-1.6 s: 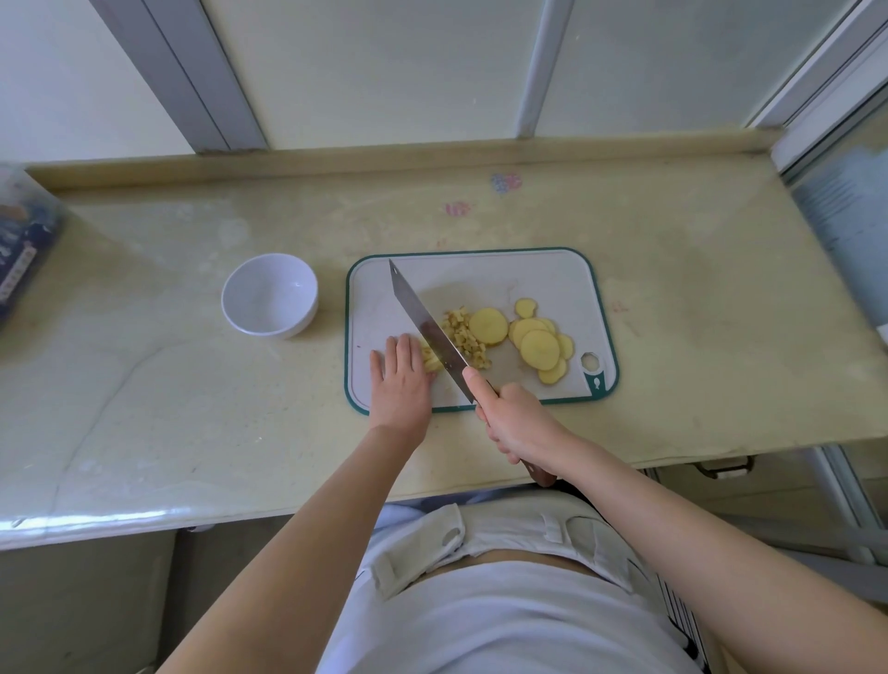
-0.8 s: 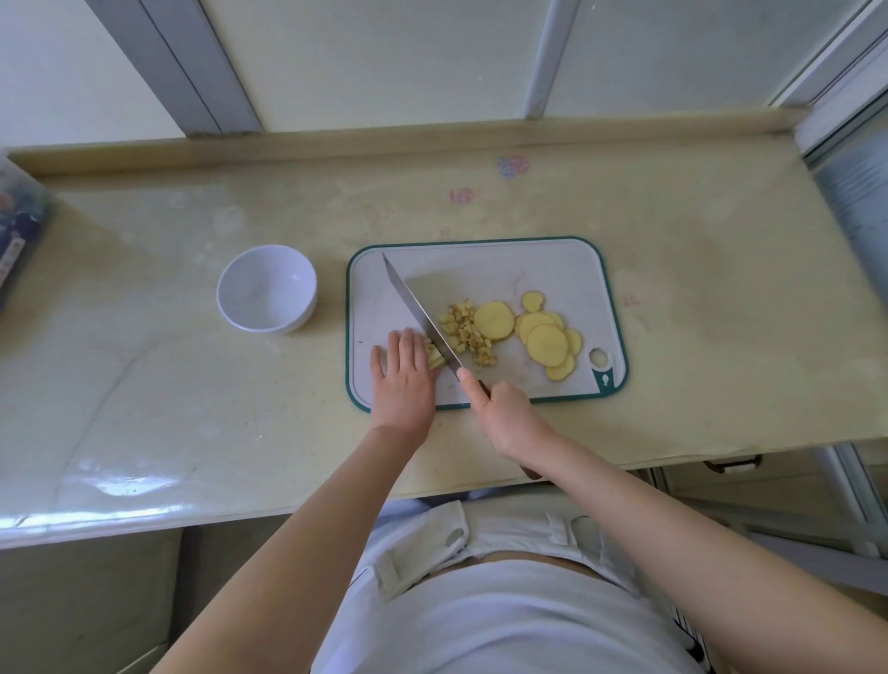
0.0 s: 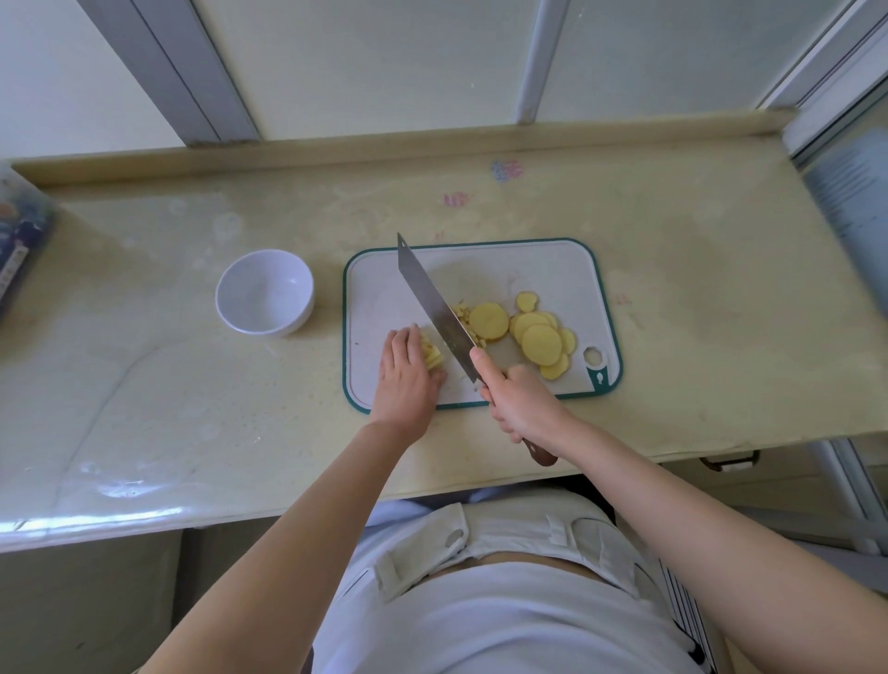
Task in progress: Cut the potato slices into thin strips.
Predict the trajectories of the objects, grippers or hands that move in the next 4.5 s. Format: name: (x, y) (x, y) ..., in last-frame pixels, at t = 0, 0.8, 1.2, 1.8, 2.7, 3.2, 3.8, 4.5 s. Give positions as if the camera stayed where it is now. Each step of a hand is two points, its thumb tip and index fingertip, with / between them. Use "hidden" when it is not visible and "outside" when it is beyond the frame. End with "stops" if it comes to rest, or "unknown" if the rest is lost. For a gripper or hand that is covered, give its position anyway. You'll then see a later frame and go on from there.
cleaver with wooden handle: (454, 335) (447, 356) (439, 351) (444, 347) (445, 346) (439, 352) (431, 349) (448, 343)
left hand: (437, 364)/(410, 321) (417, 368)/(404, 329) (414, 369)/(405, 327) (416, 369)/(407, 331) (429, 367)/(401, 328) (412, 377)/(402, 338) stops
right hand: (470, 349)/(495, 392) (465, 369)/(499, 416) (457, 368)/(483, 407) (462, 360)/(489, 406) (463, 361)/(493, 406) (458, 366)/(490, 412) (450, 367)/(477, 411) (465, 354)/(489, 401)

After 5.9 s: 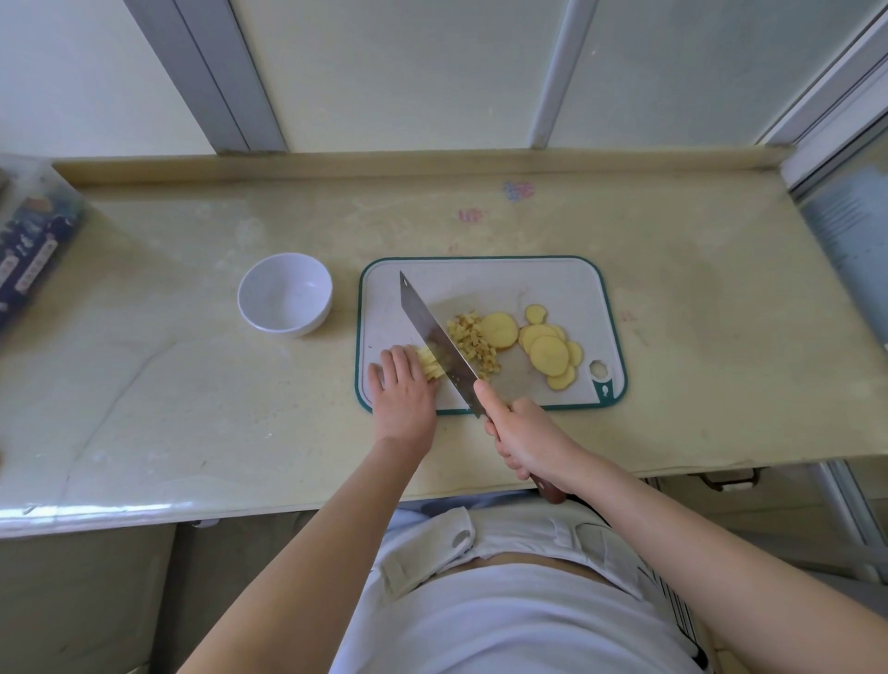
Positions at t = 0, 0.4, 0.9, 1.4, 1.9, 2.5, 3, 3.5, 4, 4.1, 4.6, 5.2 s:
cleaver with wooden handle: (455, 364) (448, 362) (446, 364) (473, 348) (457, 344) (445, 362) (437, 361) (435, 360) (465, 346) (463, 345) (450, 346) (446, 349)
left hand: (429, 377)/(402, 361) (425, 372)/(402, 356) (426, 373)/(403, 357) (427, 378)/(403, 367) (428, 379)/(402, 346) (420, 375)/(401, 345) (422, 396)/(402, 366) (418, 407)/(399, 363) (425, 377)/(418, 334) (427, 374)/(419, 332) (434, 374)/(419, 361) (424, 396)/(417, 366)
right hand: (473, 379)/(500, 426) (467, 382)/(498, 424) (463, 386)/(489, 425) (486, 364)/(514, 404) (475, 361)/(505, 404) (463, 378)/(499, 419) (455, 377)/(488, 420) (454, 378)/(490, 420) (481, 360)/(508, 402) (481, 359)/(508, 401) (468, 363)/(495, 408) (464, 362)/(489, 409)

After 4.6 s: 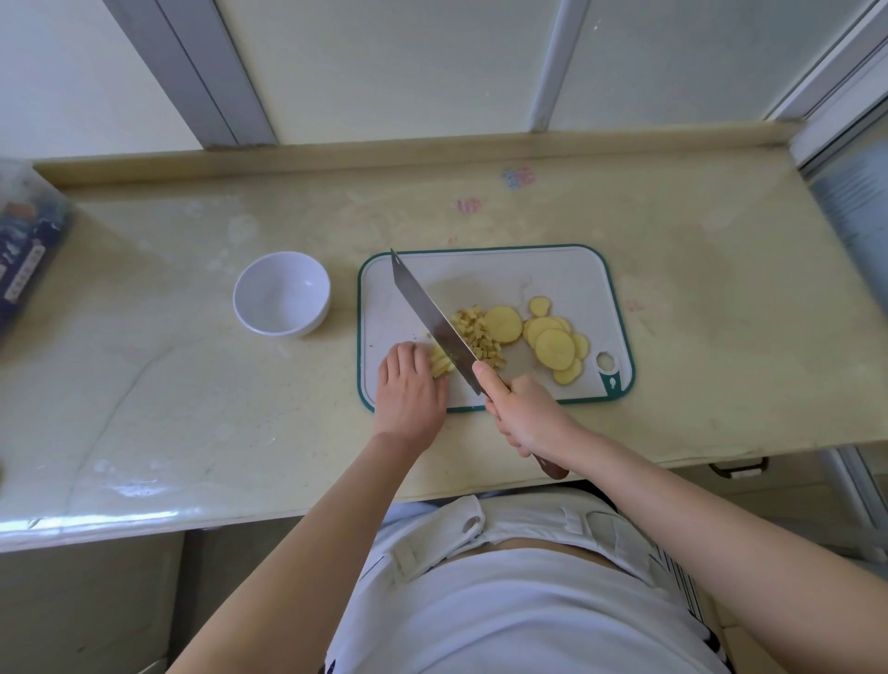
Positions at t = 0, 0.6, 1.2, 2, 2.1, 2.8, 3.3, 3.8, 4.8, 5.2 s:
cleaver with wooden handle: (454, 345) (450, 348) (448, 351) (456, 342) (454, 340) (444, 352) (441, 352) (442, 351) (443, 358) (436, 356)
left hand: (438, 372)/(422, 358) (427, 394)/(420, 363) (427, 392)/(420, 359) (439, 373)/(427, 356) (437, 371)/(426, 357) (428, 371)/(429, 375) (429, 373)/(430, 375) (430, 378)/(424, 354) (419, 368)/(422, 368) (417, 371)/(421, 373)
right hand: (472, 362)/(502, 407) (468, 360)/(495, 408) (466, 370)/(500, 416) (472, 357)/(499, 400) (472, 358)/(499, 401) (463, 367)/(494, 411) (460, 368)/(490, 411) (461, 368)/(489, 410) (463, 368)/(493, 409) (454, 367)/(485, 409)

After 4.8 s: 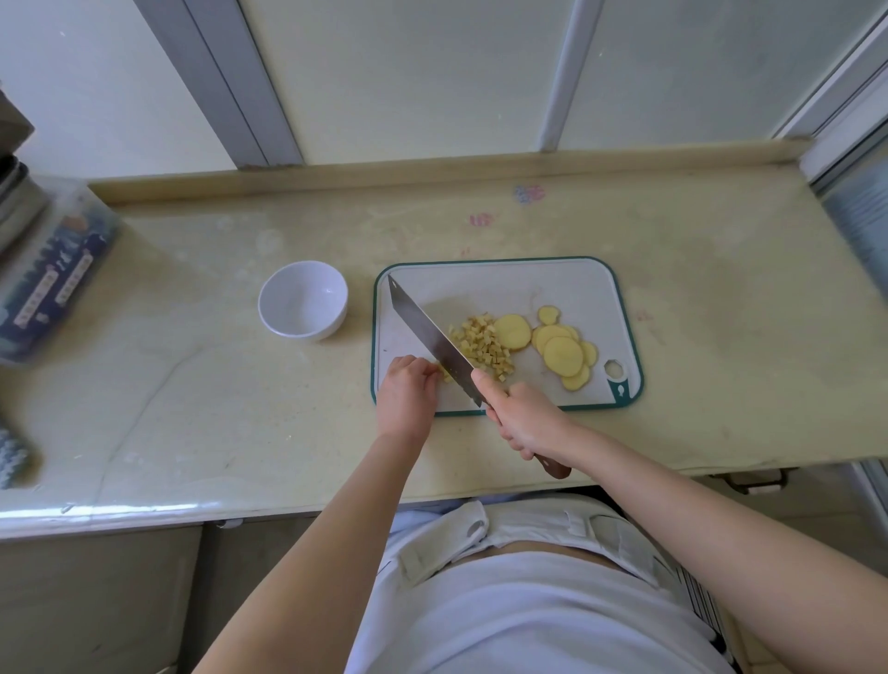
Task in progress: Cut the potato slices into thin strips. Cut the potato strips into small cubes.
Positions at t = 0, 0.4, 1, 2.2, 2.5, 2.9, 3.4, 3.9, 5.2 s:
cleaver with wooden handle: (452, 360) (446, 359) (445, 360) (439, 366) (436, 367) (442, 355) (515, 317) (587, 302) (610, 303)
round potato slice: (512, 332) (512, 332) (512, 332) (512, 332) (512, 332) (512, 332) (515, 330) (518, 329) (560, 353)
left hand: (430, 371)/(433, 372) (428, 375)/(432, 377) (431, 376)/(431, 377) (420, 378)/(423, 377) (419, 380)/(423, 379) (426, 375)/(425, 374) (452, 349)/(444, 343) (520, 336)/(517, 291) (571, 376)/(547, 337)
right hand: (471, 369)/(500, 409) (464, 369)/(493, 411) (464, 375)/(495, 415) (458, 377)/(489, 419) (453, 383)/(492, 420) (459, 368)/(488, 406) (534, 332)/(546, 383) (598, 322)/(603, 370) (618, 324)/(622, 370)

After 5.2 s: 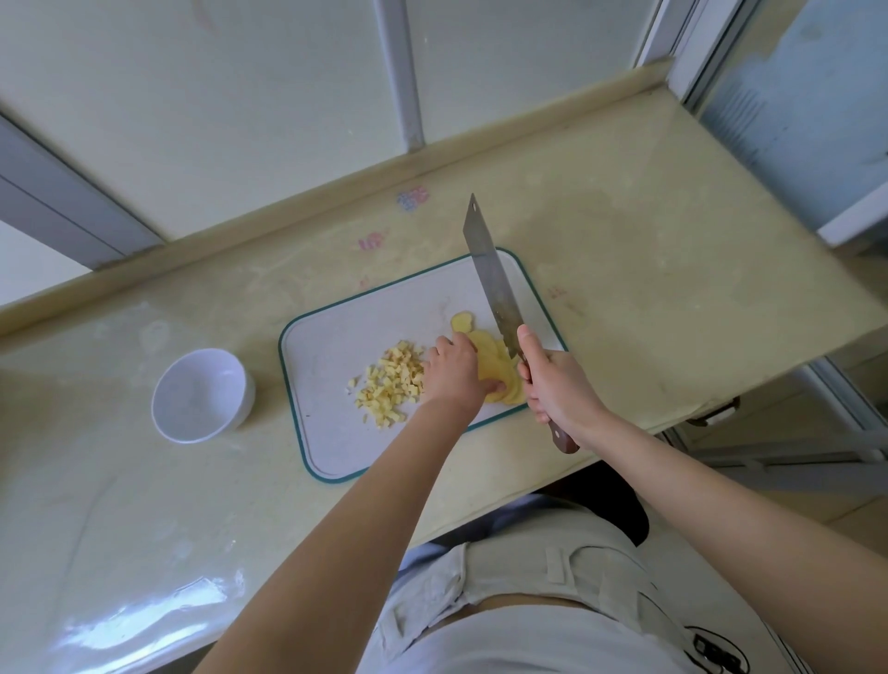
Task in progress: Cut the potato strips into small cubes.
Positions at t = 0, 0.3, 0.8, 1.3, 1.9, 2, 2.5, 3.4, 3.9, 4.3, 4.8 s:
cleaver with wooden handle: (504, 307) (507, 313) (488, 321) (368, 430) (403, 373) (409, 365) (415, 342) (451, 393) (451, 399) stops
pile of diced potato: (390, 382) (390, 382) (390, 382) (390, 382) (410, 358) (418, 353) (412, 360) stops
stack of round potato slices: (491, 366) (488, 366) (418, 351) (256, 370) (298, 398) (319, 408) (331, 434) stops
left hand: (500, 381)/(466, 347) (505, 386)/(474, 352) (425, 341)/(405, 332) (280, 344)/(260, 351) (323, 372)/(299, 374) (345, 385)/(318, 385) (325, 360)/(320, 354) (449, 357)/(463, 350) (449, 378)/(458, 356) (421, 389)/(430, 385) (463, 391)/(480, 373)
right hand: (519, 326)/(535, 373) (522, 332)/(538, 379) (498, 340)/(518, 388) (380, 424)/(413, 466) (421, 372)/(450, 414) (425, 364)/(454, 407) (434, 366)/(479, 397) (470, 419)/(504, 407) (468, 428)/(512, 413) (477, 425)/(532, 421) (478, 430)/(534, 427)

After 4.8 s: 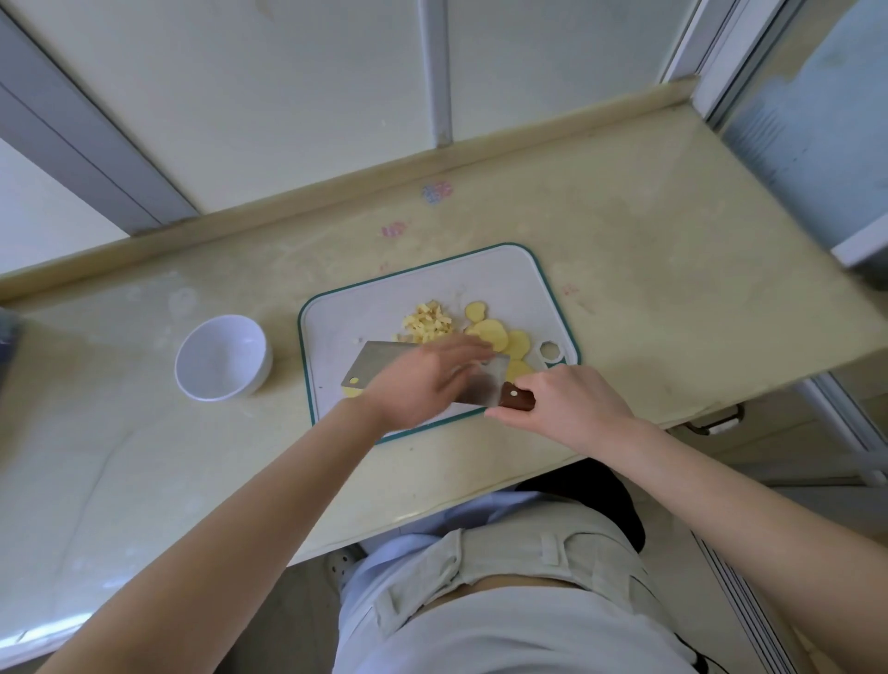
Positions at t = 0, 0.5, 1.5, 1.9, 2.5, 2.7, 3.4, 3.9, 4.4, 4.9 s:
cleaver with wooden handle: (465, 377) (475, 370) (421, 360) (409, 378) (405, 376) (407, 374) (406, 377) (402, 383) (403, 377) (407, 368)
stack of round potato slices: (354, 392) (354, 392) (371, 381) (366, 384) (371, 387) (370, 387) (373, 393) stops
left hand: (474, 369)/(491, 355) (432, 334)/(448, 316) (395, 393)/(374, 351) (374, 406)/(350, 366) (398, 405)/(363, 366) (398, 397)/(362, 359) (393, 389)/(366, 368) (395, 387)/(367, 368) (395, 389)/(367, 369) (392, 409)/(368, 370)
right hand: (485, 407)/(539, 408) (492, 402)/(545, 410) (438, 379)/(464, 421) (421, 397)/(450, 441) (422, 392)/(456, 430) (426, 391)/(460, 430) (427, 382)/(456, 433) (419, 393)/(455, 445) (421, 388)/(456, 435) (428, 373)/(455, 418)

